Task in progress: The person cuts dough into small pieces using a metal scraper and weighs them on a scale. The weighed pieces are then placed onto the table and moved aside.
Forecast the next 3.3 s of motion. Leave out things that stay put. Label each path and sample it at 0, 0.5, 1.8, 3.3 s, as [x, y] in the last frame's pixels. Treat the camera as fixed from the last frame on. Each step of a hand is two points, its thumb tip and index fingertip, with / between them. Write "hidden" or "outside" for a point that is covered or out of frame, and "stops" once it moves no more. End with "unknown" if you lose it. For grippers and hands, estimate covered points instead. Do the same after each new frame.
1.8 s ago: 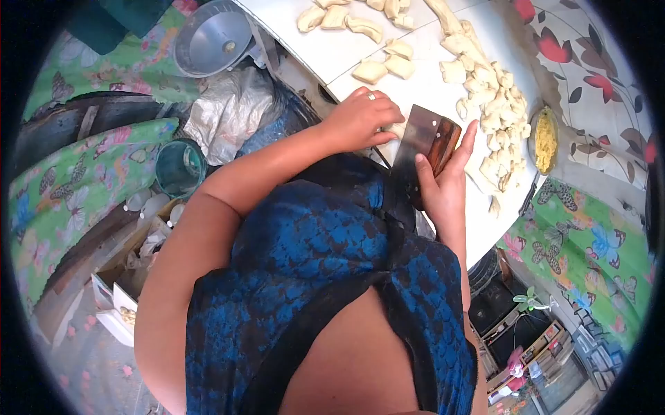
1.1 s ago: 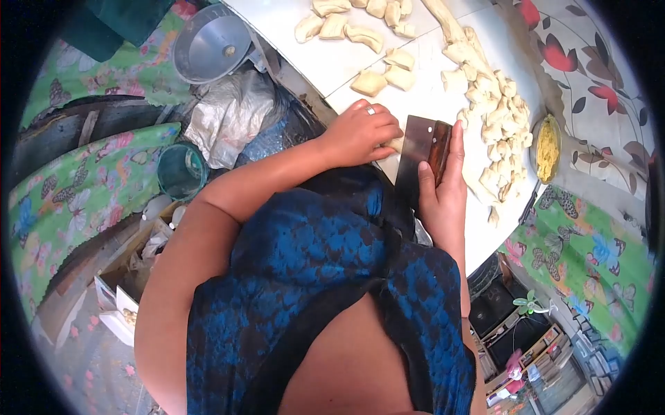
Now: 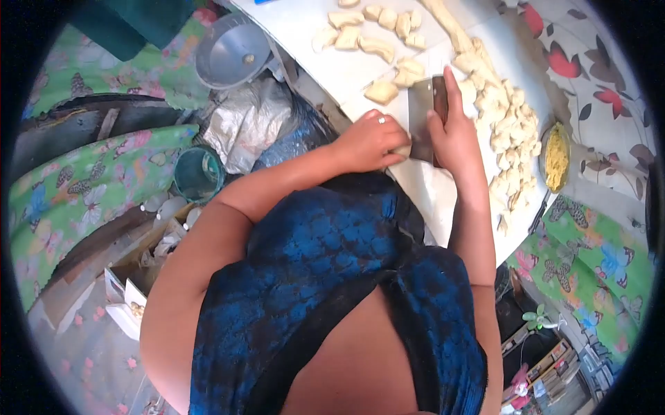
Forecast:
metal dough scraper with wooden handle: [428, 116] [475, 185] [479, 161] [440, 140]
short rope of dough: [466, 174] [448, 159] stops
chunky dough piece: [401, 150] hidden hidden [388, 108]
pale dough piece: hidden [427, 151] hidden outside
left hand: [398, 159]/[407, 145] [420, 140]/[422, 117] [430, 134]/[428, 106] outside
right hand: [437, 124]/[448, 78] [483, 185]/[516, 161] [488, 157]/[518, 130] [455, 139]/[473, 109]

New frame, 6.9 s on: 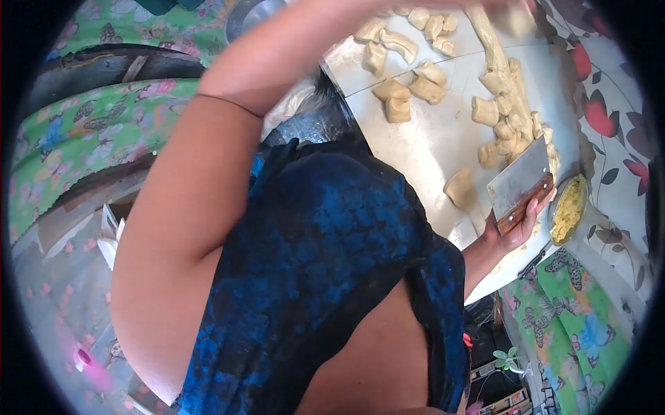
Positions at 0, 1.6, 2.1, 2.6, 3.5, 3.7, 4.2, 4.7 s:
metal dough scraper with wooden handle: hidden [446, 143] hidden hidden [465, 144] [456, 136] [470, 150] [451, 154]
small dough lump: outside outside outside outside outside outside [423, 146] [404, 145]

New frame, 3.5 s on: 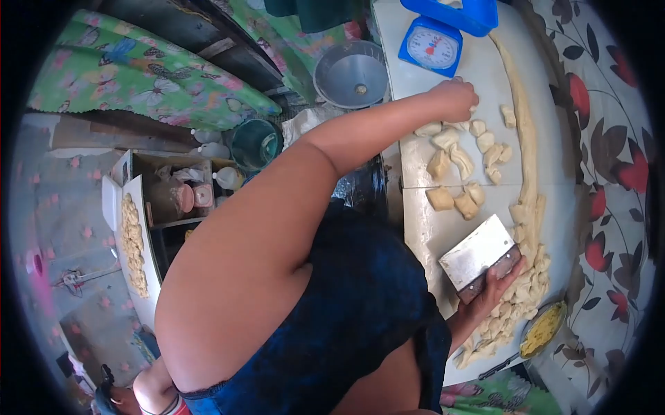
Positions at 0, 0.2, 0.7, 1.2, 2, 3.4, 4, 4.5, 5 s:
metal dough scraper with wooden handle: [479, 258] [475, 250] [482, 264] [467, 263] [451, 254] [458, 261] stops
small dough lump: [471, 108] [477, 111] [446, 250] [432, 244] [431, 238] [442, 237] stops
left hand: [466, 111]/[472, 103] [472, 123]/[477, 113] [441, 258]/[445, 248] [430, 254]/[433, 238] [426, 242]/[426, 235] outside unknown
right hand: [495, 270]/[523, 257] [488, 259]/[518, 245] [493, 273]/[528, 262] [474, 272]/[512, 258] [454, 261]/[486, 226] [463, 266]/[498, 247] unknown

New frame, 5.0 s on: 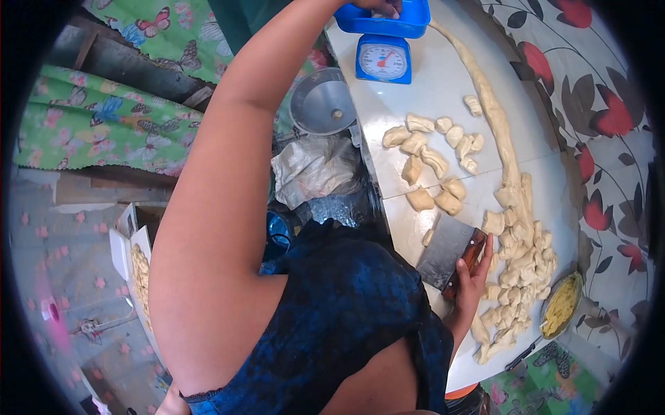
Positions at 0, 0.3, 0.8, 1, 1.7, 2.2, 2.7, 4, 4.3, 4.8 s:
metal dough scraper with wooden handle: [452, 255] [451, 255] [451, 255] [451, 255] [514, 294] [505, 324] [493, 344] [464, 281] stops
short rope of dough: [479, 328] [479, 328] [479, 328] [479, 328] [479, 328] [470, 303] [453, 308] [477, 333] stops
square dough piece: [420, 199] [420, 199] [420, 199] [420, 199] [420, 199] [420, 199] [420, 199] outside [384, 3] [381, 8]

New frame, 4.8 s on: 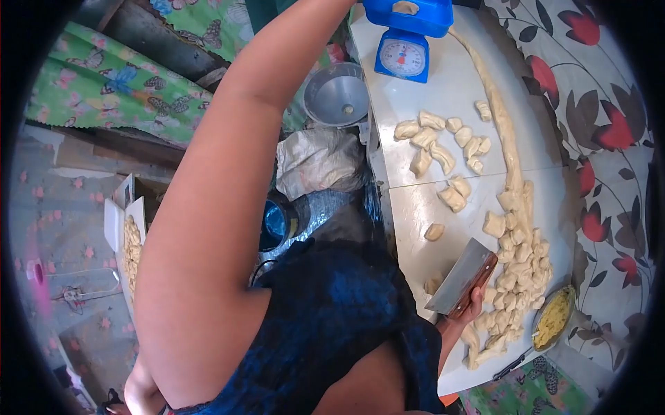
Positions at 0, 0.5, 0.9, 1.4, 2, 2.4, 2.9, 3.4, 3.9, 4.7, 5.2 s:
metal dough scraper with wooden handle: [462, 278] [462, 278] [463, 278] [450, 257] [452, 250] [449, 254] [447, 255] [440, 219] [455, 266] stops

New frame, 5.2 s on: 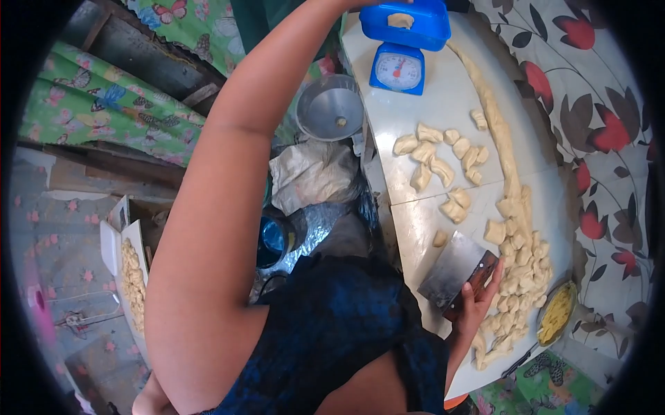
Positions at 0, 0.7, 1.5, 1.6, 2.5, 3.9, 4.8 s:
metal dough scraper with wooden handle: [462, 274] [463, 274] [470, 294] [468, 299] [469, 302] [466, 290] [466, 283]
square dough piece: [400, 20] [406, 18] [477, 111] [474, 134] hidden hidden hidden
oblong dough piece: [453, 211] [453, 211] [453, 211] [453, 211] [453, 211] [405, 18] [406, 27]

